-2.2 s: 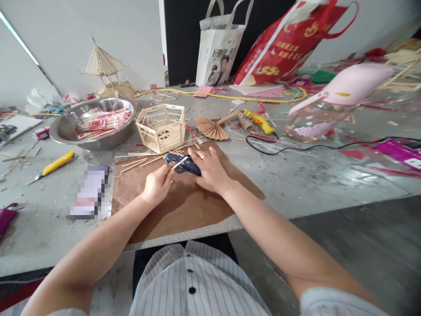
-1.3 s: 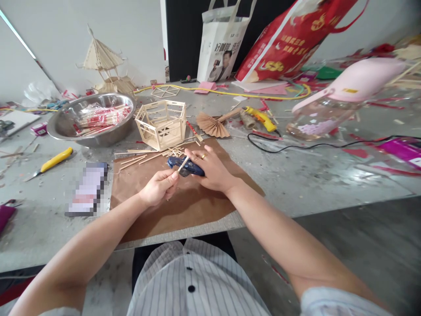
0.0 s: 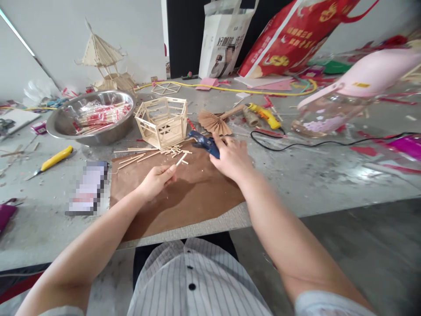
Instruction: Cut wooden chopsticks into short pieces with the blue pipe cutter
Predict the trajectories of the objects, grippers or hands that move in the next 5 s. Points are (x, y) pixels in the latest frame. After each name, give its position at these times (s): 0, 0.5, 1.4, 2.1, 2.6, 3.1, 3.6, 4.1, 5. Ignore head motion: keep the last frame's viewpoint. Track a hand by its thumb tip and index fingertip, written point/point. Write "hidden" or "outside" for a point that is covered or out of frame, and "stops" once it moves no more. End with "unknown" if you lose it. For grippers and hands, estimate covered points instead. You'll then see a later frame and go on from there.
blue pipe cutter: (209, 145) (227, 155) (227, 155) (227, 155) (227, 155) (227, 155) (227, 155) (227, 155) (210, 131)
wooden chopstick: (180, 162) (180, 168) (179, 174) (179, 185) (178, 171) (181, 168) (182, 168) (181, 161) (159, 143)
left hand: (175, 168)/(174, 183) (175, 173)/(172, 177) (180, 176)/(170, 179) (180, 186)/(170, 188) (175, 176)/(173, 178) (175, 173)/(179, 166) (176, 173)/(177, 171) (174, 170)/(174, 175) (157, 157)/(163, 159)
right hand: (209, 155)/(213, 134) (190, 165)/(182, 157) (185, 173)/(187, 174) (183, 187)/(184, 188) (195, 161)/(189, 154) (189, 168)/(184, 163) (191, 165)/(189, 165) (205, 152)/(203, 148) (211, 151)/(210, 143)

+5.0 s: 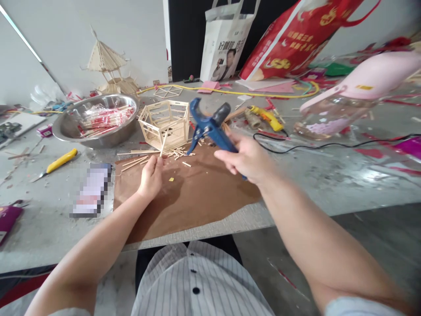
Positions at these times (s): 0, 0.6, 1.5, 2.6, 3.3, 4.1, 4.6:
blue pipe cutter: (214, 133) (193, 154) (196, 153) (196, 155) (200, 149) (189, 159) (190, 158)
wooden chopstick: (163, 146) (173, 151) (172, 159) (172, 157) (179, 156) (179, 152) (179, 152)
left hand: (161, 159)/(166, 161) (174, 163)/(175, 172) (168, 166)/(171, 168) (166, 165)/(166, 169) (169, 166)/(169, 169) (171, 166)/(174, 167) (172, 166)/(174, 168)
right hand: (215, 153)/(214, 145) (187, 182)/(180, 175) (205, 166)/(198, 144) (204, 166)/(198, 156) (206, 162)/(204, 149) (198, 171)/(192, 150) (198, 171)/(193, 150)

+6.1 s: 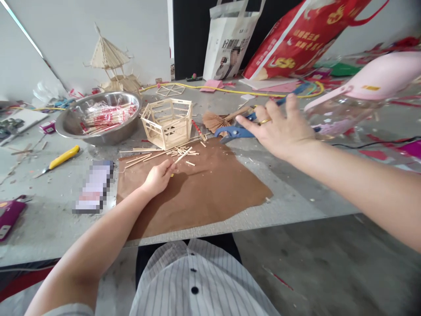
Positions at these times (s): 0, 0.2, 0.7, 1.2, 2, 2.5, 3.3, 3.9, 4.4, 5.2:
blue pipe cutter: (245, 130) (241, 135) (220, 138) (205, 148) (205, 151) (208, 147) (206, 150) (204, 150) (201, 156) (199, 160)
wooden chopstick: (182, 157) (181, 157) (179, 153) (180, 153) (183, 158) (171, 146) (182, 155) (178, 154) (187, 156) (188, 155)
left hand: (174, 166)/(174, 171) (174, 167)/(174, 171) (172, 165)/(174, 168) (172, 166)/(174, 168) (175, 168)/(176, 171) (168, 162)/(167, 165) (173, 167)/(170, 168) (171, 166)/(167, 167) (177, 169)/(176, 170) (179, 168)/(179, 171)
right hand: (253, 131)/(233, 126) (252, 131)/(234, 125) (232, 143)/(224, 122) (213, 160)/(204, 134) (216, 160)/(209, 135) (217, 158)/(213, 134) (216, 162)/(210, 136) (214, 162)/(207, 137) (213, 166)/(203, 142) (210, 169)/(198, 153)

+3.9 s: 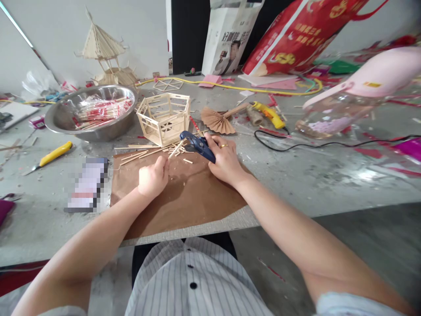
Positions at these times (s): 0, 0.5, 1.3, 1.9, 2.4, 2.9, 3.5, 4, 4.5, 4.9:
blue pipe cutter: (202, 147) (199, 153) (197, 157) (205, 162) (212, 176) (211, 175) (220, 171) (211, 175) stops
wooden chopstick: (175, 151) (184, 153) (185, 153) (183, 153) (187, 167) (187, 168) (177, 158) (182, 161) (184, 164) (186, 166)
left hand: (168, 163)/(164, 165) (174, 167)/(173, 168) (176, 166)/(176, 169) (179, 168)/(177, 173) (183, 176)/(176, 178) (183, 176)/(176, 178) (174, 169)/(176, 169) (179, 168)/(178, 179) (181, 170)/(179, 180) (183, 172)/(179, 181)
right hand: (212, 160)/(205, 134) (211, 163)/(201, 139) (208, 167)/(196, 150) (209, 170)/(204, 165) (210, 185)/(220, 191) (208, 183)/(216, 188) (217, 184)/(221, 184) (215, 188)/(219, 190) (214, 187)/(215, 191) (214, 187)/(216, 190)

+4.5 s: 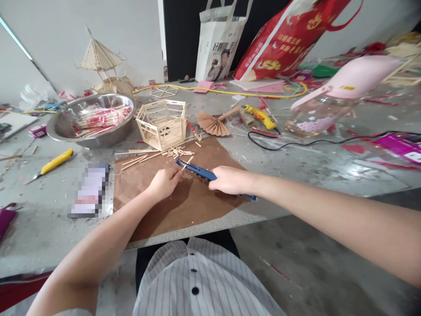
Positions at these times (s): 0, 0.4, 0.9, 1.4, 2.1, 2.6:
blue pipe cutter: (210, 176) (210, 178) (209, 178) (208, 178) (213, 178) (238, 151)
wooden chopstick: (185, 166) (186, 168) (186, 169) (183, 170) (180, 169) (176, 167)
left hand: (182, 172)/(181, 182) (184, 174)/(180, 183) (183, 177)/(176, 181) (183, 178)/(175, 180) (180, 175)/(173, 181) (175, 173)/(170, 174)
right hand: (214, 186)/(216, 190) (214, 187)/(216, 189) (205, 185)/(213, 189) (204, 185)/(211, 185) (204, 185)/(211, 191) (231, 159)/(244, 150)

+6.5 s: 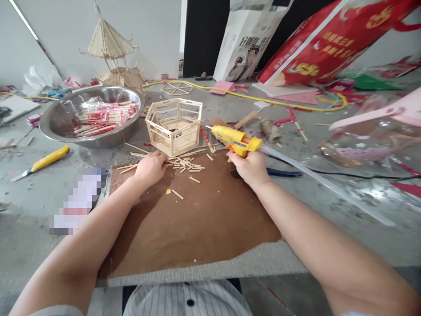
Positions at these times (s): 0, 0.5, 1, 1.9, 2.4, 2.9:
yellow hot glue gun: (236, 140) (240, 137) (254, 129) (256, 129) (303, 101) hidden
left hand: (166, 164)/(167, 164) (169, 166)/(168, 166) (177, 169)/(176, 168) (174, 163)/(175, 151) (171, 162)/(169, 151) (169, 161)/(169, 153)
right hand: (230, 154)/(230, 158) (243, 147)/(243, 143) (240, 148)/(240, 144) (239, 143)/(237, 142) (285, 118)/(291, 115) unknown

